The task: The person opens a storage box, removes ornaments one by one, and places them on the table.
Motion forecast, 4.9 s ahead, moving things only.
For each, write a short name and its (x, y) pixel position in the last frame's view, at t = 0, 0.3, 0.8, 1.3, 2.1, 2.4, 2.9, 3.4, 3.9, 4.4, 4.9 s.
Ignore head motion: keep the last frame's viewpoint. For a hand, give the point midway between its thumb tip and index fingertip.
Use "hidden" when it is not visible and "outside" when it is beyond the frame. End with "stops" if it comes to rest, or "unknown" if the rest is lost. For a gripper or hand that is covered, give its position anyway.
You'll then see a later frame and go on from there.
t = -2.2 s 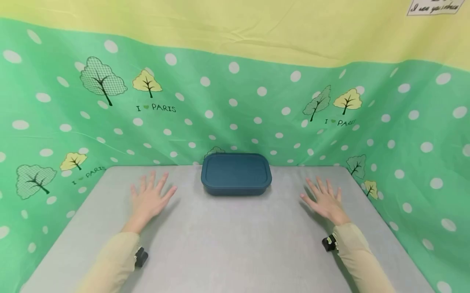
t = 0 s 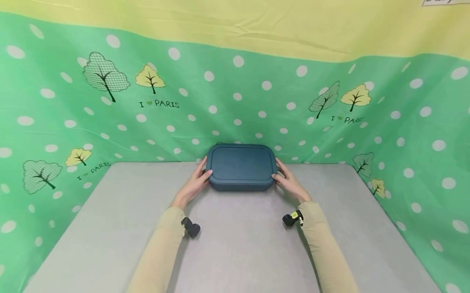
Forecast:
dark teal box lid: (241, 164) (241, 164) (239, 159) (228, 158) (197, 165) (186, 168) (167, 172) (164, 176) (166, 181) stops
left hand: (205, 164) (206, 167) (201, 165) (190, 164) (157, 172) (146, 176) (127, 182) (122, 183) (128, 187) (126, 190) (124, 189)
right hand: (272, 167) (273, 169) (272, 162) (259, 163) (226, 170) (214, 172) (195, 175) (191, 182) (192, 188) (193, 194) (205, 200)

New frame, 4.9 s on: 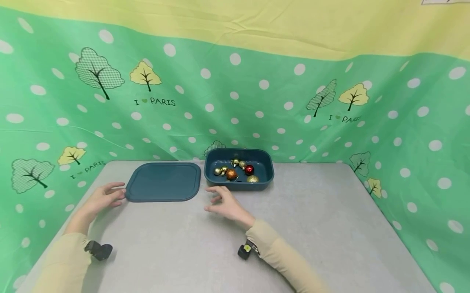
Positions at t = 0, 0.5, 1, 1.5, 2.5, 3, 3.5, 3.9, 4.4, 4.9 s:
large gold glitter ornament: (253, 179) (253, 179) (253, 179) (253, 179) (251, 178) (243, 177) (246, 172) (250, 173) (261, 175) (276, 176)
left hand: (118, 189) (121, 187) (143, 180) (168, 179) (207, 165) stops
right hand: (202, 200) (224, 200) (242, 188) (253, 180) (245, 175) (239, 176) (243, 169) (248, 170) (260, 173) (276, 173)

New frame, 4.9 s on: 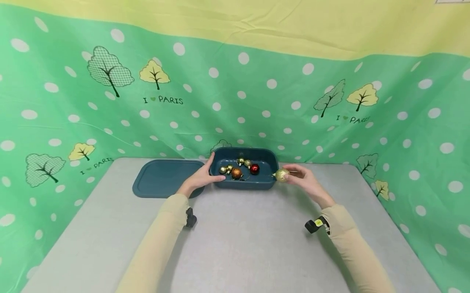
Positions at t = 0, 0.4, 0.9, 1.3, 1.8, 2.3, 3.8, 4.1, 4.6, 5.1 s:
large gold glitter ornament: (282, 176) (290, 178) (295, 183) (294, 181) stops
right hand: (282, 173) (292, 176) (296, 180) (295, 177) (294, 177) (299, 171) (253, 172) (244, 174) (237, 177) (234, 181)

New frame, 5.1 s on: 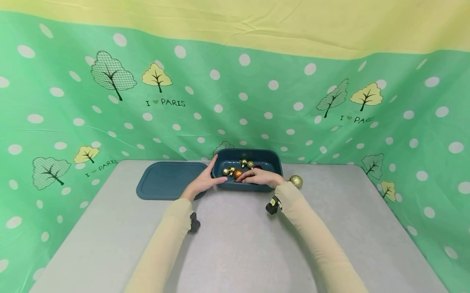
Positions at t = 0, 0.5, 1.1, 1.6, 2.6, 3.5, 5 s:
small red ornament: hidden (241, 180) (243, 174) (256, 170) (294, 172) (310, 182) (306, 183)
right hand: (237, 182) (238, 181) (240, 175) (253, 169) (293, 173) (311, 183) (308, 184)

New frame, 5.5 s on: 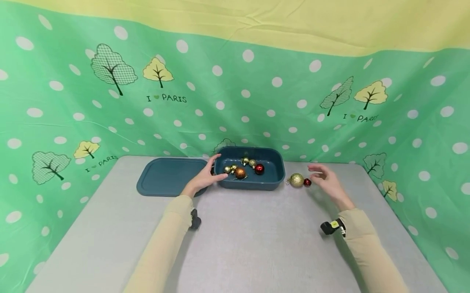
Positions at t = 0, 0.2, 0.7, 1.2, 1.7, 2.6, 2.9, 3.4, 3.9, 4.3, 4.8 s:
right hand: (309, 173) (300, 172) (283, 172) (265, 170) (253, 169) (238, 166) (236, 167) (236, 172) (235, 178) (233, 177) (236, 172)

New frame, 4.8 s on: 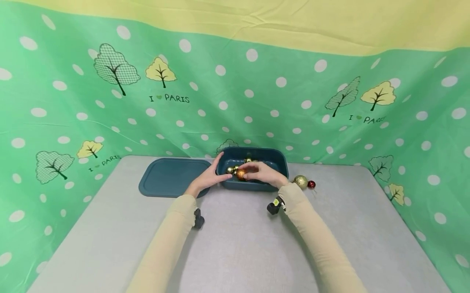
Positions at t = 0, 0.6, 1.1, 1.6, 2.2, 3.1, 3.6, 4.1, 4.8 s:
orange ornament: (242, 174) (254, 170) (260, 170) (269, 171) (286, 173) (308, 176) (318, 177) (319, 180) (318, 183)
right hand: (238, 173) (251, 169) (258, 168) (268, 169) (285, 172) (309, 175) (319, 177) stops

